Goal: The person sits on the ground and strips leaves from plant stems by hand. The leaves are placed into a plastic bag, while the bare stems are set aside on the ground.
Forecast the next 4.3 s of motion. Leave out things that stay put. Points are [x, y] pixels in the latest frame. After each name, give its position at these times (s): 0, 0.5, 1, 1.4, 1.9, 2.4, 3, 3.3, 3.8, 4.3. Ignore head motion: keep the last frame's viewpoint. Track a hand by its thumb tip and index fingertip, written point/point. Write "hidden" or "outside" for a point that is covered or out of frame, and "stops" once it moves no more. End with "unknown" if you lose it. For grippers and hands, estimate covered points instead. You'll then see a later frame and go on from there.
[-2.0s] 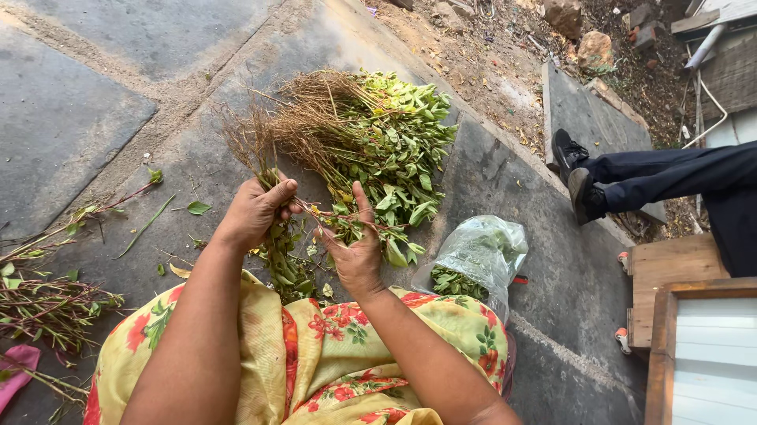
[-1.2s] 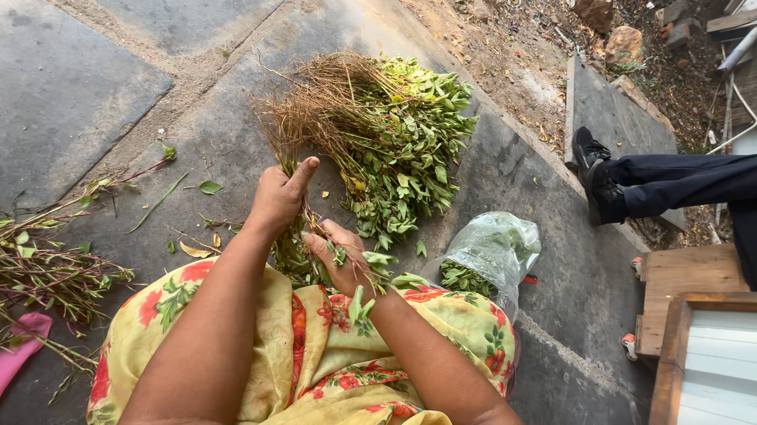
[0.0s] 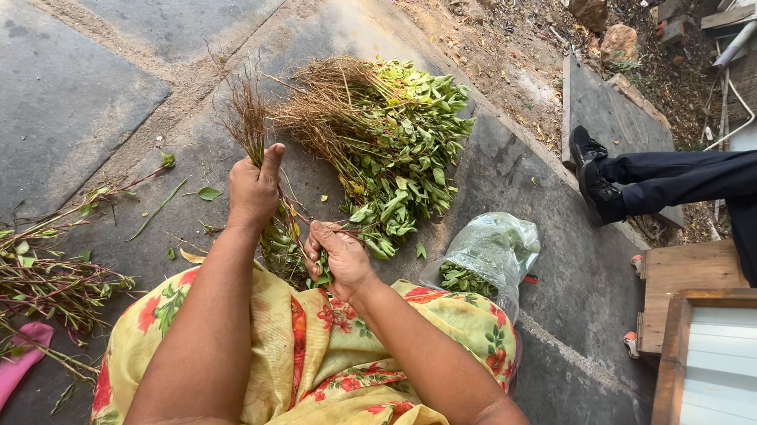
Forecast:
bunch of leafy stems with roots: [267, 195] [276, 220] [262, 194] [281, 202] [279, 198] [231, 177] [257, 200] [255, 189] [271, 185] [286, 191]
left hand: [284, 144]/[278, 181] [282, 166]/[277, 203] [264, 133]/[259, 167] [280, 145]/[274, 182] [282, 140]/[272, 175] [237, 114]/[234, 157] [241, 129]/[249, 172] [221, 132]/[242, 164] [235, 123]/[260, 154] [292, 146]/[298, 174]
right hand: [317, 220]/[318, 241] [409, 288]/[392, 281] [339, 247]/[347, 248] [342, 292]/[354, 294] [396, 243]/[390, 237] [344, 223]/[343, 242] [306, 253]/[298, 260] [448, 270]/[452, 269] [396, 246]/[397, 242] [292, 205]/[305, 188]

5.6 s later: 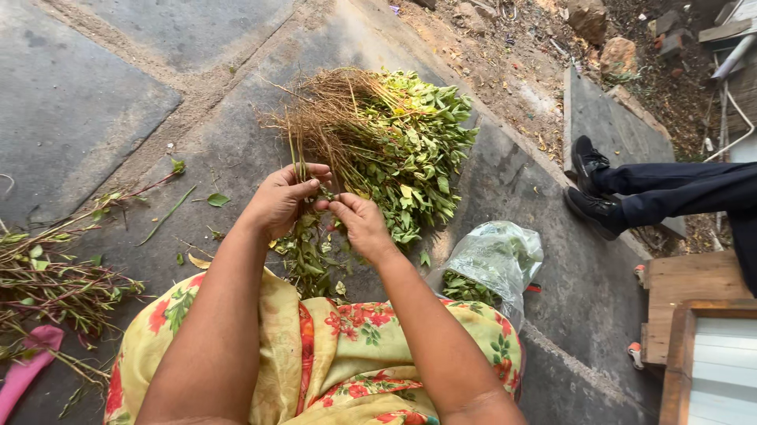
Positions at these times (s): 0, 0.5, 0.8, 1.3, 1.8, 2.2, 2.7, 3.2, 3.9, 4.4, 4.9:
bunch of leafy stems with roots: [305, 198] [298, 202] [306, 207] [304, 202] [260, 186] [295, 202] [253, 180] [383, 285] [432, 381] [427, 402] [289, 252]
left hand: [319, 177]/[327, 166] [322, 178]/[325, 178] [334, 192]/[338, 182] [331, 187]/[330, 188] [272, 143]/[271, 146] [321, 171]/[324, 175] [251, 131]/[256, 137] [406, 297]/[401, 286] [450, 391]/[438, 390] [453, 378]/[445, 392] [262, 206]/[259, 205]
right hand: [334, 204]/[327, 206] [353, 207]/[342, 213] [350, 208]/[342, 212] [330, 205]/[322, 210] [293, 283]/[286, 304] [342, 202]/[340, 200] [322, 297]/[317, 317] [416, 269]/[410, 265] [560, 375]/[556, 370] [464, 411]/[451, 411] [508, 331]/[508, 343]

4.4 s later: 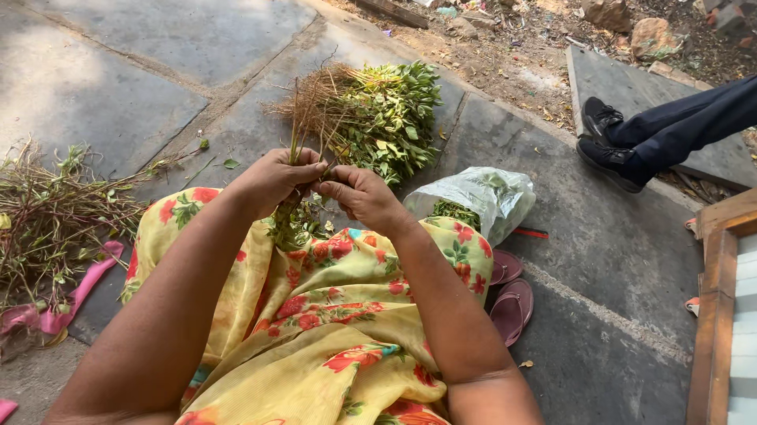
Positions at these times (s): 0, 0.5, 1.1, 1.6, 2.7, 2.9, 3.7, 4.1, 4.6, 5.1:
bunch of leafy stems with roots: [296, 179] [203, 96] [299, 111] [331, 106] [322, 103] [305, 89] [285, 70] [295, 75] [270, 76] [288, 85]
left hand: [322, 169]/[317, 182] [171, 51]/[174, 56] [287, 78]/[304, 86] [332, 92]/[332, 93] [330, 91]/[329, 94] [305, 73]/[306, 75] [292, 54]/[292, 58] [306, 56]/[306, 56] [269, 54]/[271, 55] [288, 71]/[288, 74]
right hand: [327, 187]/[321, 194] [386, 151]/[387, 161] [339, 123]/[331, 120] [362, 120]/[353, 122] [352, 132]/[357, 137] [367, 125]/[371, 134] [349, 129]/[353, 120] [352, 153]/[348, 154] [356, 152]/[350, 152] [345, 130]/[357, 102]

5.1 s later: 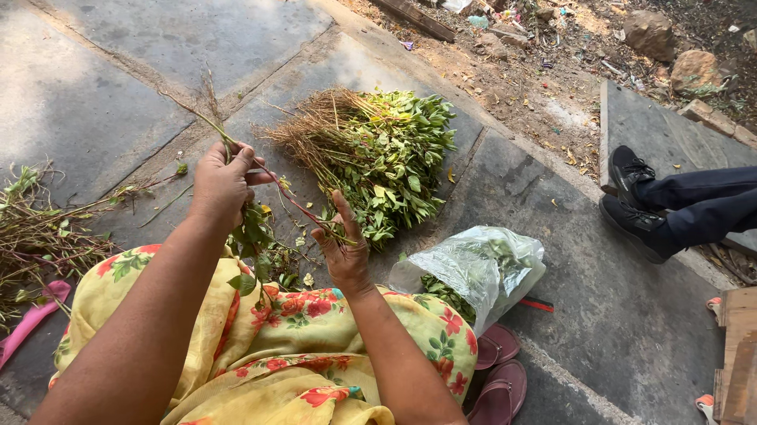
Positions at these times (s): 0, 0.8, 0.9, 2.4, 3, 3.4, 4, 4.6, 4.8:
bunch of leafy stems with roots: [242, 171] [266, 182] [272, 184] [319, 210] [346, 227] [331, 217] [338, 222] [341, 237] [341, 229]
left hand: [248, 148]/[249, 151] [278, 165]/[282, 171] [288, 166]/[291, 171] [339, 193]/[323, 189] [366, 227]/[349, 218] [354, 202]/[334, 203] [355, 214]/[343, 208] [347, 244]/[341, 230] [347, 240]/[341, 229]
right hand: [312, 232]/[333, 194] [345, 236]/[342, 244] [334, 250]/[337, 259] [329, 240]/[319, 229] [317, 265]/[311, 257] [320, 259]/[310, 264] [314, 279]/[307, 262] [320, 270]/[309, 261] [320, 259]/[315, 261]

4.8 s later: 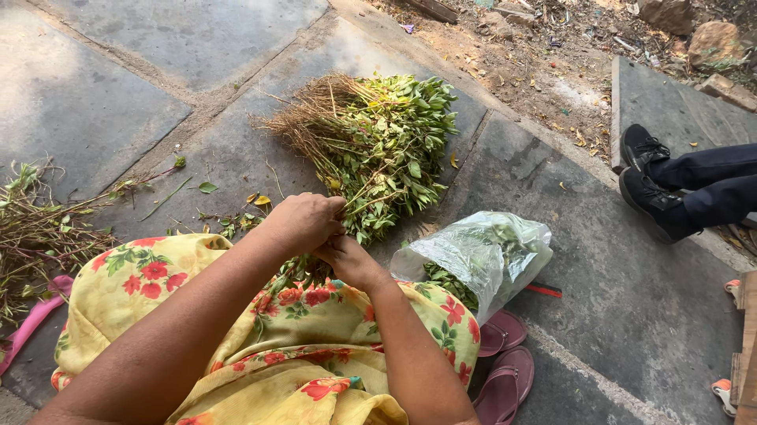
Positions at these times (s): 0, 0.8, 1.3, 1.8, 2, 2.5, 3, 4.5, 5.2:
bunch of leafy stems with roots: [336, 217] [333, 208] [329, 205] [324, 200] [322, 203] [342, 216] [288, 189] [269, 152] [302, 178]
left hand: [341, 228]/[335, 216] [340, 211]/[329, 201] [341, 196]/[328, 192] [334, 191]/[318, 187] [333, 196]/[322, 192] [345, 216]/[341, 208] [289, 161]/[280, 168] [280, 145]/[267, 153] [312, 172]/[298, 172]
right hand: [316, 249]/[312, 251] [318, 236]/[313, 246] [322, 227]/[321, 242] [318, 224]/[306, 216] [313, 230]/[316, 227] [316, 245]/[308, 244] [303, 251]/[310, 269] [350, 217]/[347, 210] [320, 247]/[331, 256]

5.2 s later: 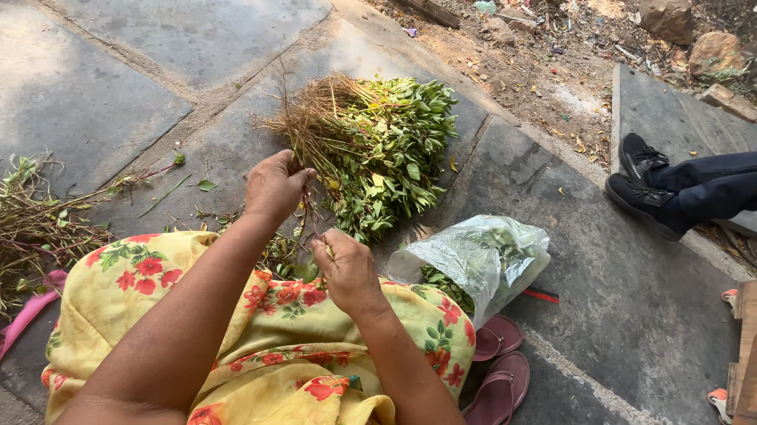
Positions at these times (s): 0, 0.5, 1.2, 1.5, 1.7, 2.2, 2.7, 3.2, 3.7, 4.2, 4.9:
bunch of leafy stems with roots: [299, 177] [230, 113] [273, 192] [252, 182] [235, 148] hidden hidden hidden hidden hidden hidden
bunch of leafy stems with roots: hidden hidden hidden hidden hidden hidden [327, 179] [292, 180] [261, 182] [275, 178] [273, 189]
left hand: [310, 171]/[296, 171] [232, 93]/[227, 103] [264, 156]/[273, 172] [241, 140]/[251, 163] [220, 150]/[229, 167] [183, 196]/[173, 194] [266, 199]/[260, 180] [262, 186]/[251, 185] [257, 163]/[259, 172] [260, 183]/[262, 183] [256, 179]/[239, 172]
right hand: [316, 246]/[326, 256] [309, 277]/[306, 292] [278, 229]/[267, 229] [265, 238]/[257, 246] [273, 305]/[271, 315] [433, 264]/[443, 239] [336, 194]/[346, 178] [305, 212]/[310, 189] [286, 206]/[284, 202] [324, 181]/[322, 173] [297, 211]/[302, 204]

